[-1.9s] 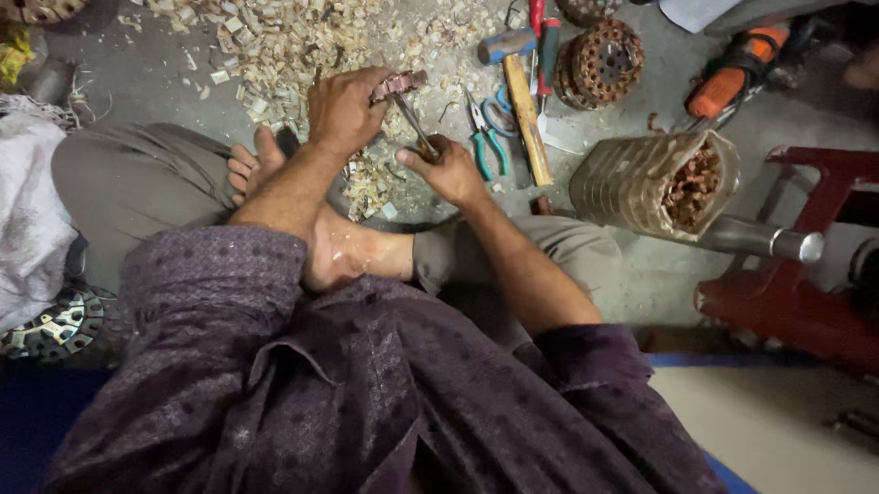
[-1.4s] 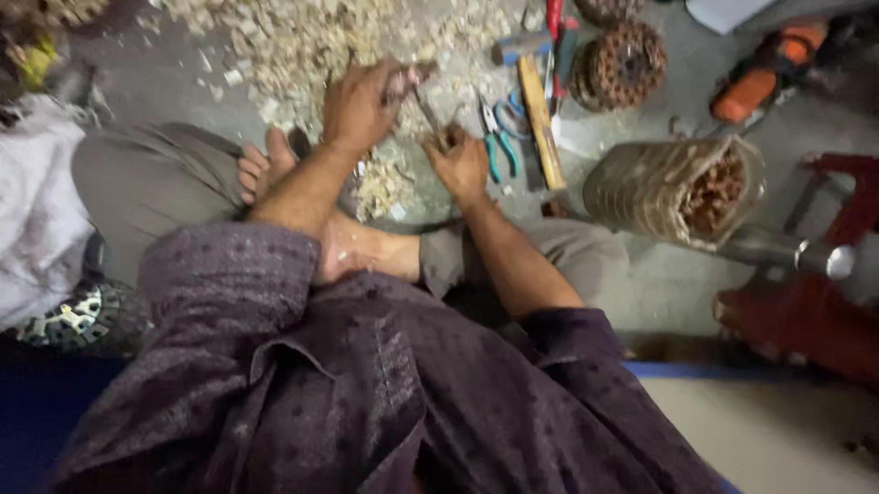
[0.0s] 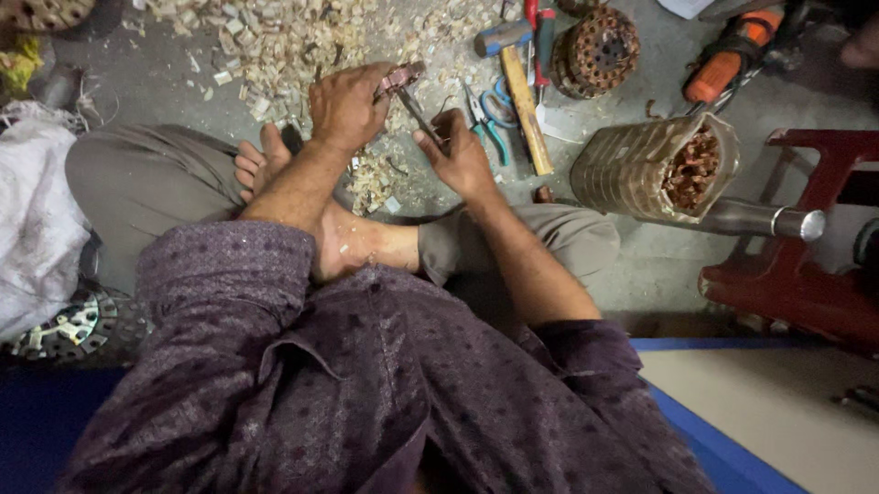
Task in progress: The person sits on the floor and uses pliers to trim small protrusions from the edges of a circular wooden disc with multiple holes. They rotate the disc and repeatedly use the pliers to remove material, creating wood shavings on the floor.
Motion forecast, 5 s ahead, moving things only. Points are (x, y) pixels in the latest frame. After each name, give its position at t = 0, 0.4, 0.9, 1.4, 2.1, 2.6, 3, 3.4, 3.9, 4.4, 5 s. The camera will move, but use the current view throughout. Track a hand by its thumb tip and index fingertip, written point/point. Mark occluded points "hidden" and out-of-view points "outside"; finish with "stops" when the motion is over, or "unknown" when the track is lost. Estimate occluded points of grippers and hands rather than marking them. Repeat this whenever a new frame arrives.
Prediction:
round slotted disc with copper windings: (400, 77) (401, 72) (397, 69) (385, 59) (359, 80) (373, 57) (388, 78) (404, 87) (402, 89) (405, 96) (414, 85)
yellow-handled snips: (431, 132) (428, 117) (436, 118) (435, 172) (427, 176) stops
teal-handled needle-nose pliers: (485, 123) (485, 123) (485, 123) (485, 123) (491, 128) (469, 158) (459, 149) (465, 162) (442, 177) (440, 178) (477, 150)
left hand: (387, 97)/(392, 61) (383, 90)/(392, 59) (385, 89)/(386, 58) (385, 78)/(364, 62) (334, 57)/(344, 57) (358, 46)/(371, 37) (384, 66)/(386, 47) (407, 85)/(398, 56) (402, 86)/(400, 63) (400, 90)/(405, 63) (375, 68)/(409, 58)
right hand: (415, 135)/(437, 124) (397, 148)/(424, 145) (409, 133)/(441, 131) (432, 167)/(445, 166) (487, 139)/(497, 145) (464, 168)/(458, 174) (455, 161)/(454, 174) (460, 170)/(463, 191) (455, 177)/(449, 206) (455, 180)/(448, 217) (471, 170)/(484, 157)

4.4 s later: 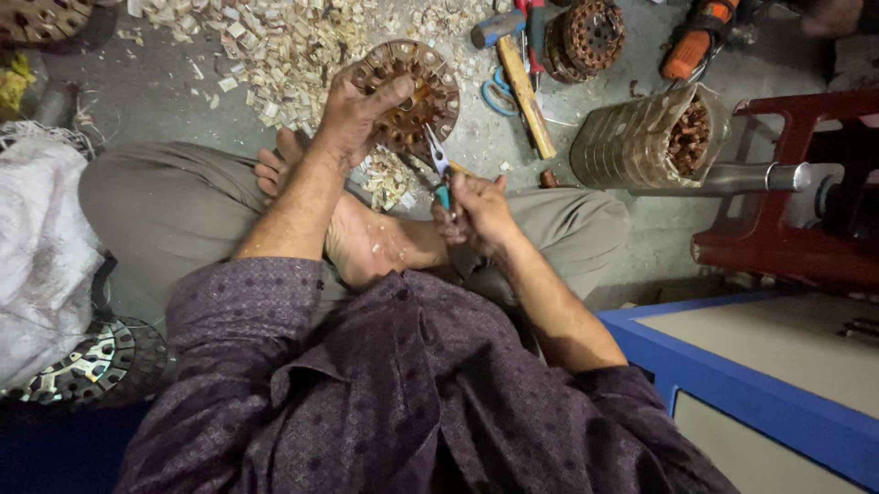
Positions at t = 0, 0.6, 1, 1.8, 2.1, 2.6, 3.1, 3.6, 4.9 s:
round slotted disc with copper windings: (405, 95) (414, 83) (396, 79) (407, 93) (417, 100) (424, 108) (428, 124) (443, 161) (404, 102)
teal-handled needle-nose pliers: (444, 173) (479, 141) (478, 156) (468, 160) (470, 171) (462, 188) (459, 194) (459, 243) (614, 187)
left hand: (402, 88)/(400, 61) (378, 69)/(405, 56) (397, 89)/(369, 66) (414, 102)/(403, 72) (427, 116)/(406, 78) (426, 120)/(416, 90) (435, 137)/(425, 108) (441, 172)/(443, 139) (409, 107)/(397, 83)
right hand: (461, 173)/(456, 210) (476, 161)/(488, 147) (471, 168)/(467, 173) (451, 166)/(486, 170) (453, 179)/(477, 196) (459, 202)/(456, 219) (449, 203)/(455, 228) (472, 240)/(469, 279) (608, 196)/(586, 206)

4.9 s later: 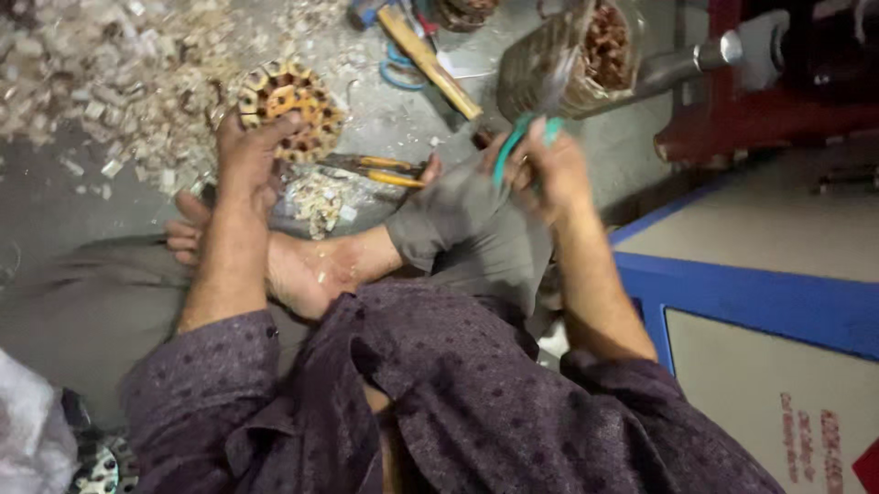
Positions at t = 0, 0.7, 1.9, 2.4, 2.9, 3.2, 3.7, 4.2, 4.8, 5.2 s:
round slotted disc with copper windings: (290, 113) (293, 128) (320, 133) (312, 132) (298, 113) (302, 116) (301, 123) (313, 137) (283, 118) (226, 124)
teal-handled needle-nose pliers: (533, 123) (401, 168) (388, 171) (384, 218) (397, 167) (380, 170) (369, 199) (360, 210) (378, 184) (541, 50)
left hand: (295, 116)/(276, 94) (284, 110)/(281, 100) (315, 123)/(309, 111) (323, 120)/(306, 122) (292, 101)/(251, 114) (299, 100)/(258, 112) (296, 116)/(290, 97) (312, 130)/(307, 107) (282, 107)/(272, 90) (217, 122)/(209, 104)
right hand: (528, 137)/(511, 153) (405, 187)/(413, 194) (398, 181)/(395, 195) (380, 226)/(393, 213) (395, 188)/(408, 196) (372, 184)/(389, 191) (380, 189)/(393, 223) (375, 200)/(386, 240) (390, 199)/(366, 216) (559, 57)/(527, 49)

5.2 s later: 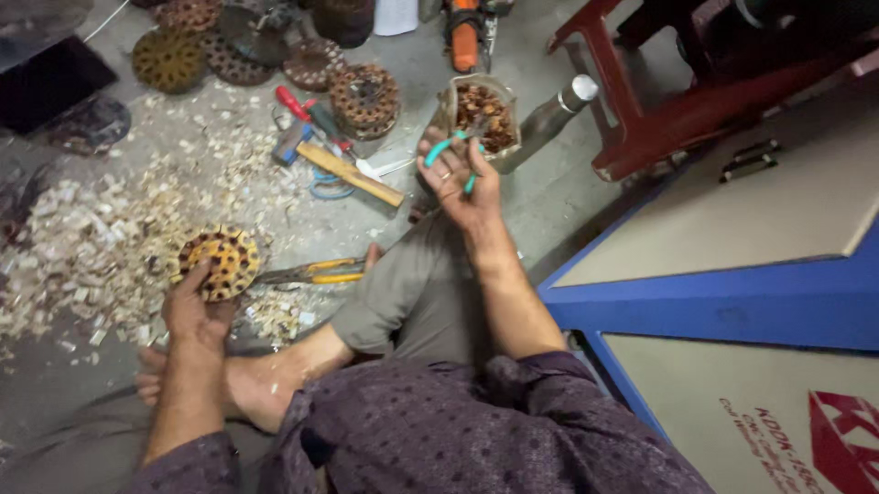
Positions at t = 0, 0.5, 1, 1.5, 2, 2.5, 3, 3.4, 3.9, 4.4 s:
round slotted disc with copper windings: (217, 262) (203, 268) (230, 256) (260, 244) (257, 246) (286, 250) (294, 280) (289, 246) (258, 241) (253, 244)
teal-handled needle-nose pliers: (460, 140) (408, 184) (330, 268) (337, 266) (340, 298) (359, 302) (363, 342) (375, 272) (435, 200) (468, 160)
left hand: (209, 263)/(202, 250) (197, 267)/(194, 253) (229, 251)/(219, 245) (259, 238)/(246, 228) (248, 250)/(246, 228) (279, 259)/(278, 230) (281, 284)/(297, 254) (285, 242)/(272, 228) (257, 240)/(249, 229) (259, 240)/(244, 226)
right hand: (477, 142)/(448, 142) (415, 191)/(396, 203) (333, 285)/(347, 280) (334, 280)/(354, 281) (347, 282)/(362, 308) (368, 284)/(387, 319) (368, 328)/(394, 358) (397, 280)/(396, 300) (444, 201)/(425, 212) (481, 151)/(465, 163)

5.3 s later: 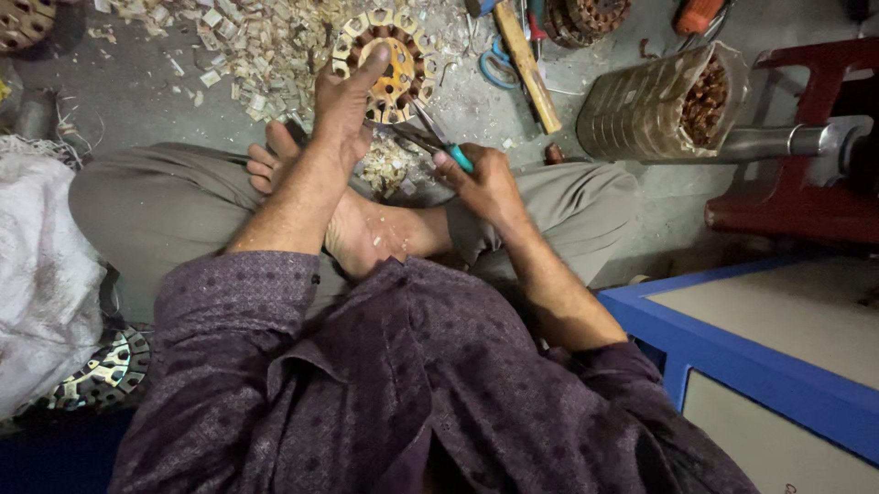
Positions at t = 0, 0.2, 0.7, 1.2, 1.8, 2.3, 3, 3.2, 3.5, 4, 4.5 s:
round slotted disc with copper windings: (383, 66) (386, 68) (395, 70) (408, 82) (433, 132) (379, 59) (386, 71) (385, 73) (393, 79) (398, 81) (424, 106)
teal-handled needle-nose pliers: (449, 147) (450, 147) (448, 139) (439, 146) (437, 270) (666, 114) (447, 151) (447, 152) (450, 150) (443, 150) (438, 207)
left hand: (387, 51)/(382, 40) (386, 51)/(377, 42) (399, 56)/(374, 49) (415, 74)/(405, 58) (421, 116)/(431, 90) (379, 58)/(371, 36) (382, 58)/(354, 50) (385, 54)/(363, 44) (394, 65)/(356, 50) (403, 69)/(388, 52) (427, 110)/(427, 77)
right hand: (437, 158)/(449, 174) (440, 157)/(450, 172) (434, 153)/(456, 165) (438, 155)/(439, 172) (466, 201)/(441, 246) (675, 123)/(650, 112) (442, 168)/(441, 176) (441, 168)/(442, 177) (442, 163)/(450, 175) (437, 163)/(440, 182) (456, 196)/(439, 239)

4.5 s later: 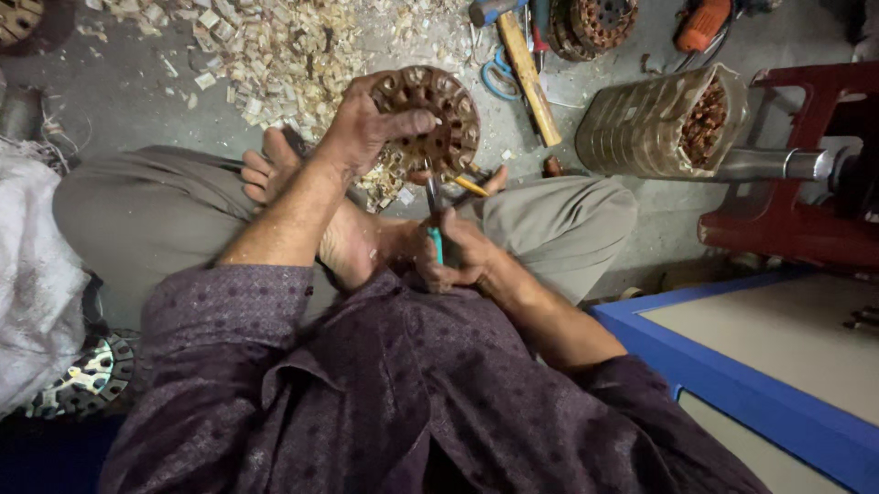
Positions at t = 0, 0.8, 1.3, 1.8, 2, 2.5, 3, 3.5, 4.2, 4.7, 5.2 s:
round slotted disc with copper windings: (423, 121) (390, 83) (383, 74) (400, 96) (406, 99) (424, 116) (443, 150) (444, 118) (376, 88) (399, 85) (404, 82)
teal-handled needle-nose pliers: (434, 220) (660, 150) (456, 170) (449, 163) (443, 178) (436, 210) (448, 242) (461, 233) (504, 170) (454, 165) (446, 170)
left hand: (426, 124)/(427, 93) (387, 83)/(385, 58) (383, 72)/(374, 59) (406, 90)/(387, 72) (408, 95)/(402, 79) (416, 119)/(400, 88) (431, 145)/(448, 120) (441, 105)/(430, 85) (395, 75)/(378, 55) (408, 76)/(396, 61) (410, 82)/(395, 65)
right hand: (452, 209)/(433, 251) (663, 157)/(634, 149) (456, 186)/(451, 192) (440, 175)/(459, 189) (449, 177)/(448, 195) (457, 201)/(435, 243) (466, 246)/(464, 280) (497, 222)/(458, 252) (507, 180)/(490, 186) (449, 182)/(449, 190) (437, 173)/(437, 199)

